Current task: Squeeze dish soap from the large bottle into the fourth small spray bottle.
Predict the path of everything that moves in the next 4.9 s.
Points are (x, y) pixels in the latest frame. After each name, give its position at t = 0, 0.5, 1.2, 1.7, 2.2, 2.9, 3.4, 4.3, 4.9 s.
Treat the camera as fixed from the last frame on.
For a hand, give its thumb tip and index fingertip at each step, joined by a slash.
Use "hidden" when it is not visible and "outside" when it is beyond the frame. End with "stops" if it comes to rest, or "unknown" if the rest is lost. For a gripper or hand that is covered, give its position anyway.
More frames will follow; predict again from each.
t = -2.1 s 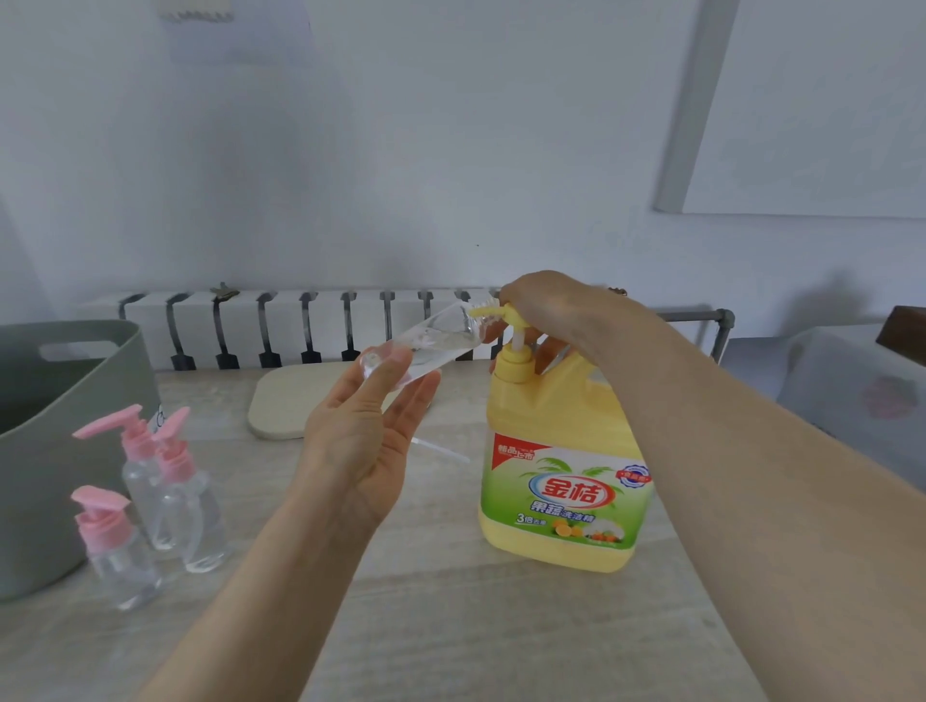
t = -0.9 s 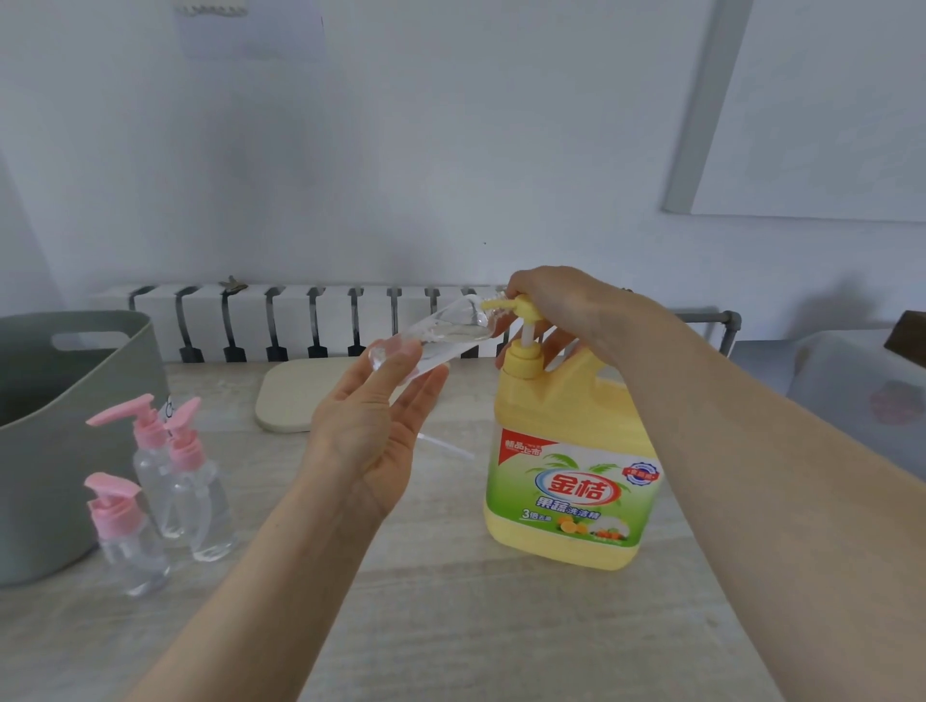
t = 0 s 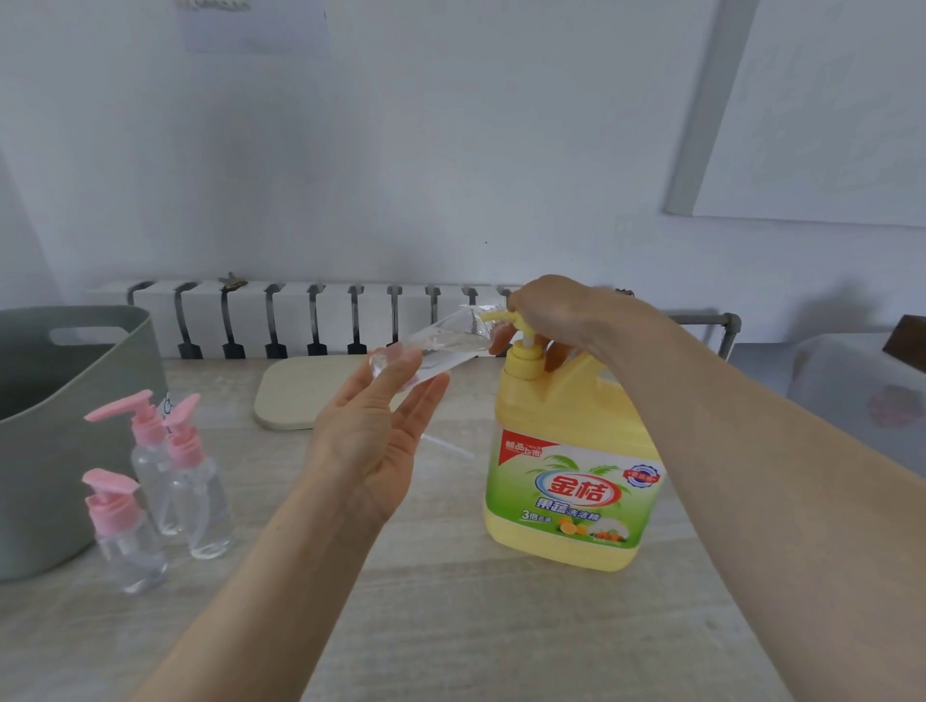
right hand: (528, 334)/(508, 347) (513, 278)/(497, 331) (536, 326)/(523, 332) (525, 328)/(521, 354) (516, 274)/(493, 332) (538, 335)/(524, 336) (521, 313)/(516, 350) (532, 330)/(524, 360) (508, 293)/(490, 343)

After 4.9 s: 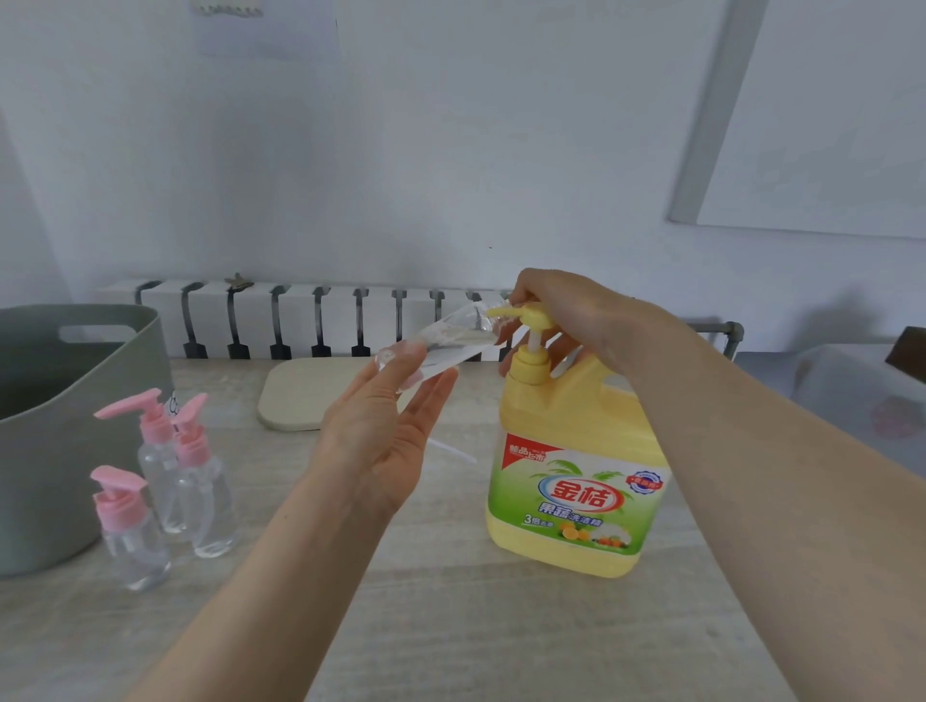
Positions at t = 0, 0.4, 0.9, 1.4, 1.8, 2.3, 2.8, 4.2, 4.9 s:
right hand: (513, 298)/(496, 347) (513, 295)/(497, 342) (537, 333)/(527, 364) (509, 298)/(498, 342) (515, 294)/(497, 343) (536, 337)/(527, 348) (508, 284)/(502, 319) (510, 288)/(495, 338) (531, 332)/(527, 364)

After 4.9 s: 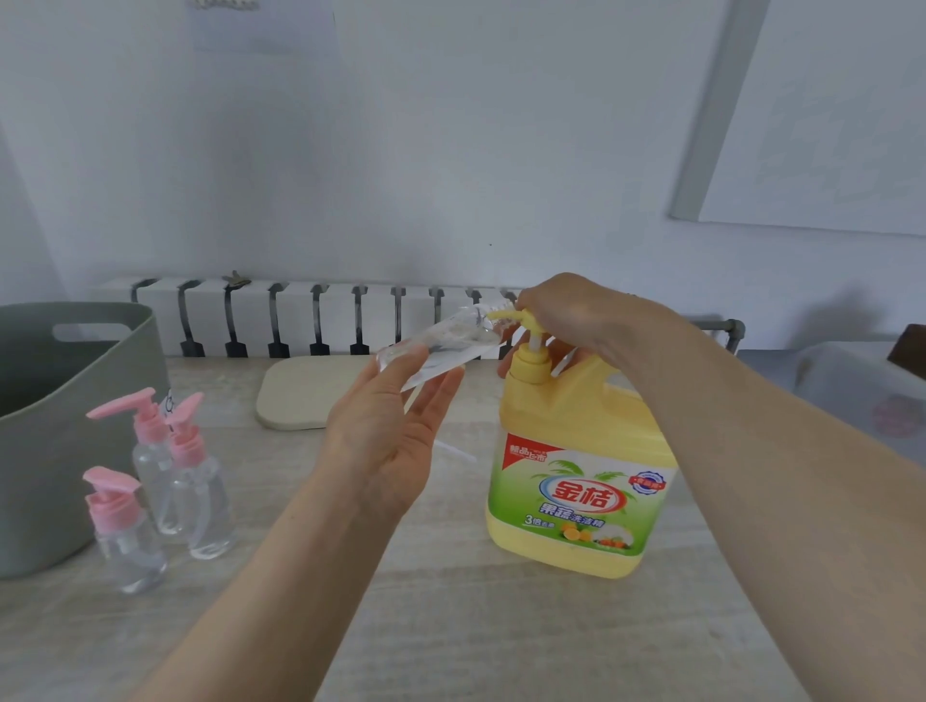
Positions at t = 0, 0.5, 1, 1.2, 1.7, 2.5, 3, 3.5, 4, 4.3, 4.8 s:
right hand: (532, 331)/(529, 363) (515, 292)/(496, 335) (527, 308)/(524, 348) (534, 321)/(535, 353) (535, 342)/(516, 345) (524, 287)/(503, 333) (536, 328)/(527, 344) (535, 340)/(525, 345) (519, 302)/(504, 345) (516, 290)/(499, 335) (530, 324)/(520, 351)

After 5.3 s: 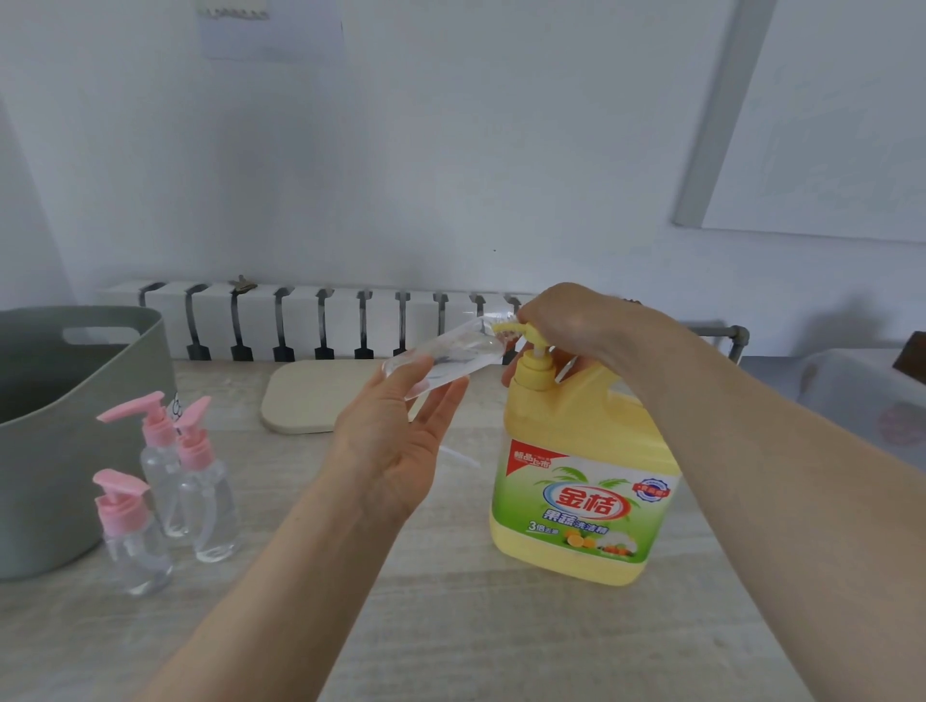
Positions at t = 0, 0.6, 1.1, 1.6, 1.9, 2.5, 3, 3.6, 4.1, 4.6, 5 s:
yellow pump head of the dish soap jug: (531, 331) (540, 315) (533, 324) (530, 333) (540, 316) (534, 320) (530, 333) (540, 317) (533, 319) (531, 334) (537, 319)
right hand: (545, 350)/(535, 348) (523, 282)/(507, 328) (545, 340)/(532, 367) (535, 336)/(529, 350) (539, 273)/(514, 314) (528, 324)/(527, 353) (542, 336)/(525, 347) (526, 272)/(508, 327) (532, 328)/(507, 355) (544, 341)/(532, 357) (521, 297)/(507, 346)

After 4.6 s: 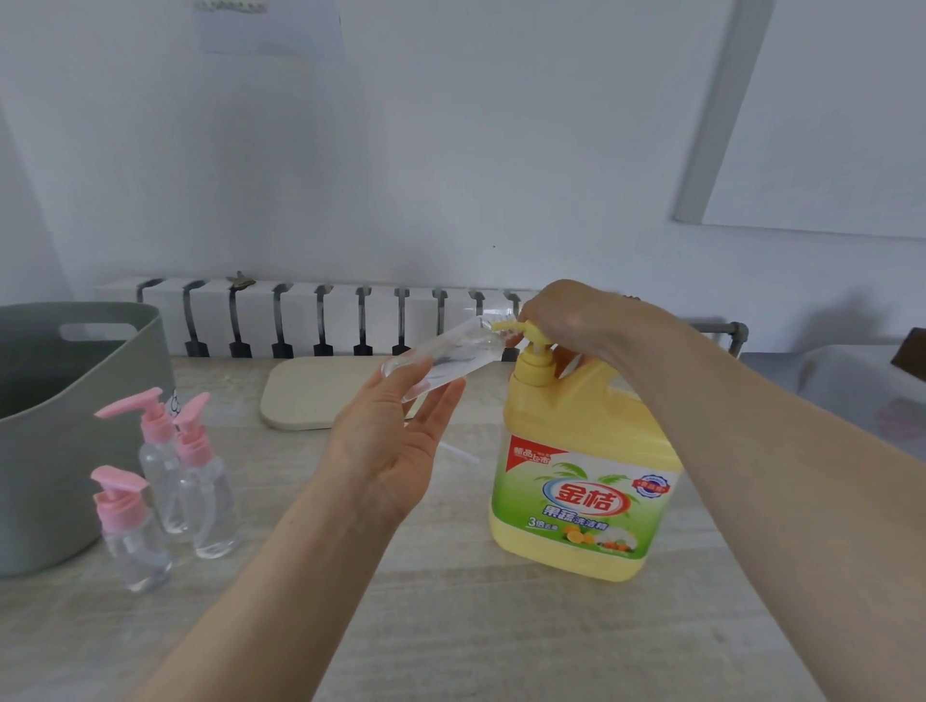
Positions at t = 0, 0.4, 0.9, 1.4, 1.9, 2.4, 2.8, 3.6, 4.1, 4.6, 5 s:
yellow pump head of the dish soap jug: (531, 330) (537, 314) (536, 312) (530, 330) (537, 317) (538, 310) (534, 315) (535, 319) (536, 312) (531, 328) (531, 330)
right hand: (544, 336)/(533, 353) (521, 292)/(508, 342) (516, 295)/(508, 339) (542, 342)/(530, 360) (517, 300)/(508, 348) (515, 292)/(505, 344) (536, 321)/(515, 335) (525, 314)/(510, 356) (520, 298)/(504, 347) (539, 332)/(526, 352) (535, 332)/(523, 357)

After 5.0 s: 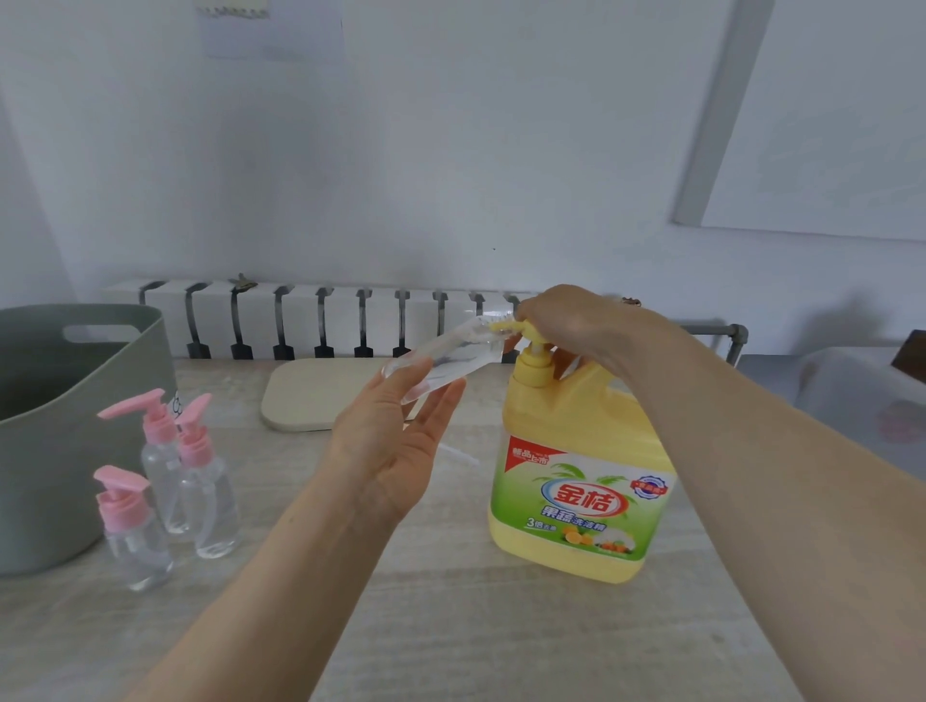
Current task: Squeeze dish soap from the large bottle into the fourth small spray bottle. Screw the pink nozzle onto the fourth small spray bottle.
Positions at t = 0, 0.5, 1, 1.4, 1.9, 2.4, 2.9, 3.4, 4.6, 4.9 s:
small clear plastic bottle: (446, 356) (445, 345) (444, 346) (445, 355) (445, 352) (446, 352) (447, 373) (423, 386) (277, 459) (293, 473)
yellow pump head of the dish soap jug: (530, 331) (539, 315) (532, 319) (529, 331) (534, 316) stops
left hand: (438, 360)/(431, 354) (439, 349)/(433, 345) (438, 351)/(433, 347) (437, 362)/(430, 356) (435, 356)/(434, 357) (434, 356)/(432, 357) (431, 378)/(434, 387) (405, 392)/(426, 397) (314, 484)/(298, 453) (318, 486)/(301, 468)
right hand: (534, 334)/(522, 359) (520, 288)/(507, 337) (532, 327)/(520, 355) (552, 349)/(536, 363) (518, 299)/(500, 349) (517, 296)/(499, 344) (513, 294)/(497, 331) (484, 267)/(478, 275) (238, 432)/(274, 429) (386, 429)/(375, 437)

